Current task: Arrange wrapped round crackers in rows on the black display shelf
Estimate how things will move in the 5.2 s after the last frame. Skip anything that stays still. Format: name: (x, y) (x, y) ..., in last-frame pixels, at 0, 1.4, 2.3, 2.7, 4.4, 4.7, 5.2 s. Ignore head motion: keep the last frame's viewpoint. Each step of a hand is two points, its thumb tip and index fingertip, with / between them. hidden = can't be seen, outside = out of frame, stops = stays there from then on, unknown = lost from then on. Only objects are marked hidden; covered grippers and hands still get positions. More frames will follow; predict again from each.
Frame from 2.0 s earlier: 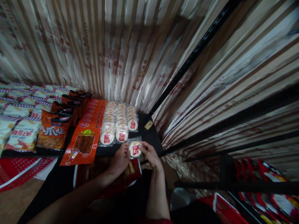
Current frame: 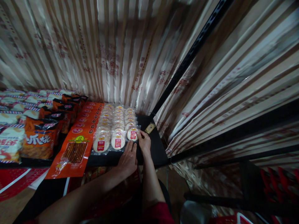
left hand: (133, 159)/(135, 144) (134, 157)/(135, 142) (133, 158)/(135, 143) (133, 168)/(138, 154) (97, 190)/(97, 181) (95, 192)/(97, 186) (95, 192)/(97, 181)
right hand: (138, 133)/(138, 131) (136, 134)/(137, 130) (136, 134)/(138, 130) (138, 136)/(136, 137) unknown

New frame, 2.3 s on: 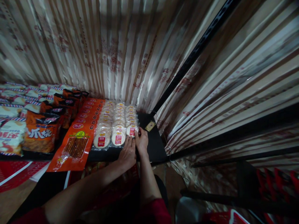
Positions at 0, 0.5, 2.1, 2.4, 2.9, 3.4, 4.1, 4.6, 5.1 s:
wrapped round white cracker with red label: hidden hidden hidden hidden hidden (89, 186) (97, 181) (98, 172) (102, 162)
left hand: (133, 155)/(135, 140) (132, 164)/(138, 151) (97, 184)/(97, 175) (95, 186)/(97, 180) (95, 186)/(97, 175) (88, 193)/(91, 183) (101, 189)/(104, 180) (95, 179)/(100, 162) (99, 159)/(99, 152)
right hand: (136, 131)/(139, 128) (138, 133)/(136, 134) unknown

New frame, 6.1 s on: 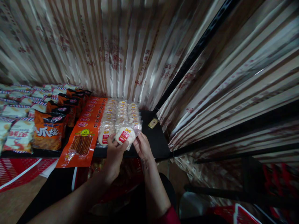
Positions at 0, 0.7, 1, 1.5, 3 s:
wrapped round white cracker with red label: (125, 137) (145, 133) (146, 136) (139, 137) (135, 134)
left hand: (128, 140)/(117, 133) (143, 144)/(141, 139) (143, 148)/(143, 139) (140, 148)/(138, 140) (138, 148)/(137, 139)
right hand: (138, 130)/(133, 128) (151, 129)/(149, 126) (149, 133)/(146, 133) (143, 135)/(144, 135) (141, 132)/(142, 131)

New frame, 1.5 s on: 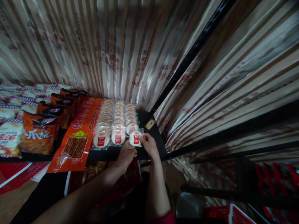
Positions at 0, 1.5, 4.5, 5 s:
left hand: (136, 150)/(135, 141) (135, 150)/(134, 140) (94, 181)/(97, 177) (96, 172)/(100, 175)
right hand: (139, 137)/(141, 137) (138, 134)/(139, 132) (96, 182)/(90, 174) (104, 178)/(101, 171)

